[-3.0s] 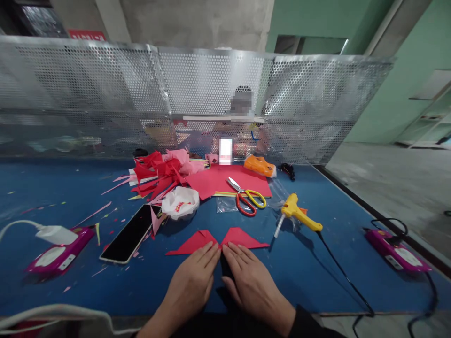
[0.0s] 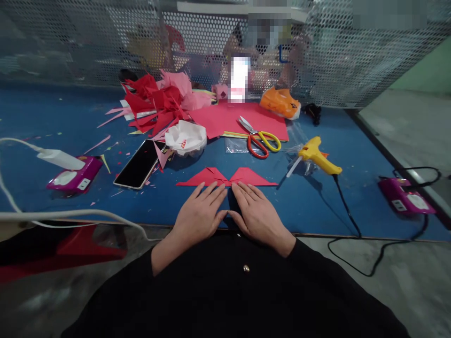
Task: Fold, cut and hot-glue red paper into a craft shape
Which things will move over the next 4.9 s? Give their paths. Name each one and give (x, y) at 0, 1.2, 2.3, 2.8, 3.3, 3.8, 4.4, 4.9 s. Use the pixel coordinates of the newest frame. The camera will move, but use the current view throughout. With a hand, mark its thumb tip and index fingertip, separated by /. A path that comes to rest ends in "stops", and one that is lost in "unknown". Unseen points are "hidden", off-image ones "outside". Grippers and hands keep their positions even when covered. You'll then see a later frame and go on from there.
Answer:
left hand: (226, 209)/(228, 191) (239, 210)/(235, 188) (218, 197)/(215, 180) (245, 181)/(240, 163) (282, 159)/(278, 160) unknown
right hand: (228, 210)/(231, 187) (256, 198)/(265, 179) (257, 200)/(258, 183) (129, 275)/(138, 239) unknown

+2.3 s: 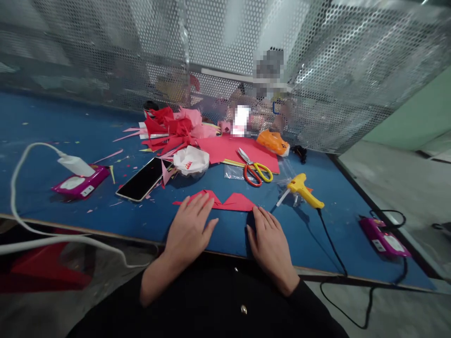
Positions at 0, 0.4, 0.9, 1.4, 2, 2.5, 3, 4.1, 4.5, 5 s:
long pink paper scrap: hidden hidden hidden hidden (174, 154) (174, 154) (174, 154) (174, 144) (189, 147) (188, 154)
left hand: (214, 218)/(213, 201) (241, 206)/(237, 188) (274, 189)/(271, 190) unknown
right hand: (250, 225)/(252, 209) (124, 282)/(137, 248) unknown

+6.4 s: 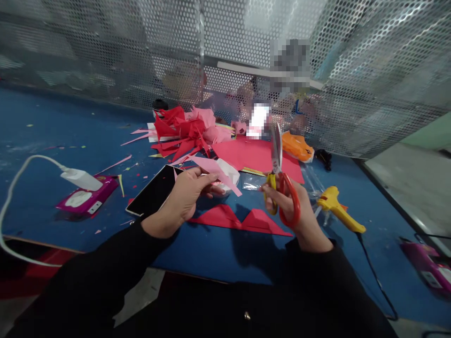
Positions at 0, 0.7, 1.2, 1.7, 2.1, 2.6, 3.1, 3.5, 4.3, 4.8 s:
scissors with red and yellow handles: (278, 176) (272, 184) (276, 181) (252, 194) (256, 208) (251, 216) stops
long pink paper scrap: (214, 170) (236, 173) (241, 168) (225, 191) (203, 180) (198, 177) (195, 174) (194, 172) (200, 172) (191, 179)
left hand: (219, 174)/(216, 176) (233, 183)/(230, 181) (227, 180)/(223, 176) (243, 206)/(239, 210) (221, 191)/(219, 195) (220, 191)/(217, 194) (218, 191)/(212, 194) (219, 192)/(213, 193) (222, 194)/(216, 193) (221, 193)/(218, 193)
right hand: (264, 185)/(264, 176) (255, 197)/(260, 183) (259, 194)/(264, 183) (241, 211)/(244, 191) (253, 229)/(249, 204) (251, 239)/(244, 212) (249, 239)/(243, 210) (248, 238)/(243, 209) stops

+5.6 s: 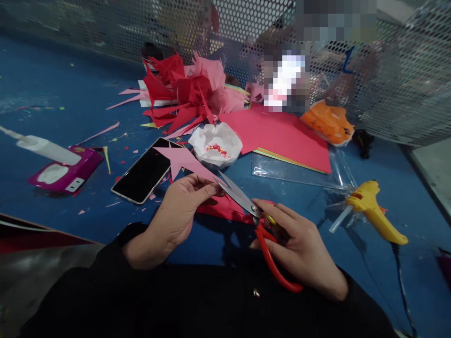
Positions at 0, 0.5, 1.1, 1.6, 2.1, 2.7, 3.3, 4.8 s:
scissors with red and yellow handles: (256, 212) (256, 213) (256, 213) (255, 214) (256, 215) (258, 218) (260, 224) (262, 224)
long pink paper scrap: (185, 160) (186, 161) (188, 162) (191, 158) (190, 156) (197, 160) (200, 161) (210, 172)
left hand: (226, 186)/(219, 185) (228, 184)/(218, 182) (224, 185)/(216, 184) (224, 185)/(217, 185) (225, 185)/(218, 186) (220, 178)/(219, 186) (222, 182)/(222, 188) (222, 183)/(219, 189)
right hand: (252, 237)/(251, 200) (252, 238)/(251, 200) (252, 238)/(251, 201) (253, 239)/(250, 204) (254, 238)/(249, 204) (254, 242)/(247, 210) (258, 255)/(246, 217) (262, 254)/(257, 244)

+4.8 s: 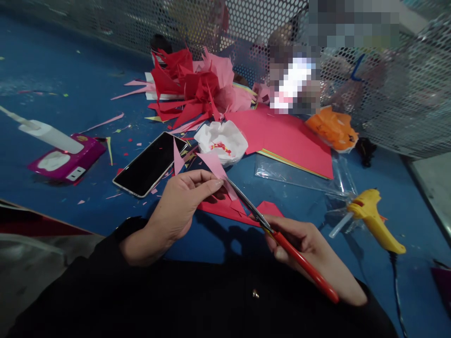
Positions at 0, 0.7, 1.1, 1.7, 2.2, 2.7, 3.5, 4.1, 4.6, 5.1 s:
left hand: (227, 181)/(224, 187) (230, 187)/(227, 193) (232, 190)/(230, 194) (232, 189)/(229, 196) (227, 181)/(225, 189) (227, 182)/(226, 188) (231, 186)/(231, 191) (231, 187)/(230, 192) (227, 179)/(228, 189) (228, 182)/(226, 188)
right hand: (264, 255)/(259, 244) (272, 263)/(259, 246) (265, 257)/(264, 254) (261, 251)/(246, 232) (266, 255)/(262, 253) (289, 273)/(252, 236) (275, 260)/(254, 245) (265, 253)/(257, 250) (265, 250)/(252, 245) (271, 264)/(256, 246)

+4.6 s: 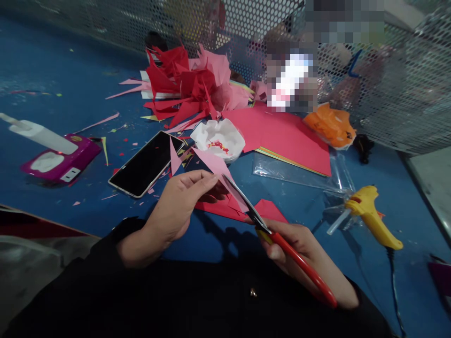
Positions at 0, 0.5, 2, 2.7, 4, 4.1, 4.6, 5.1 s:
scissors with red and yellow handles: (261, 223) (263, 229) (263, 227) (264, 231) (261, 228) (261, 228) (265, 233) (266, 234)
long pink paper scrap: (219, 170) (218, 171) (223, 175) (225, 178) (227, 179) (227, 179) (228, 181) (231, 185)
right hand: (262, 249)/(250, 244) (268, 263)/(254, 245) (262, 251)/(257, 250) (275, 271)/(260, 250) (259, 252)/(259, 250) (258, 252)/(258, 249) (280, 271)/(261, 257) (273, 268)/(264, 256)

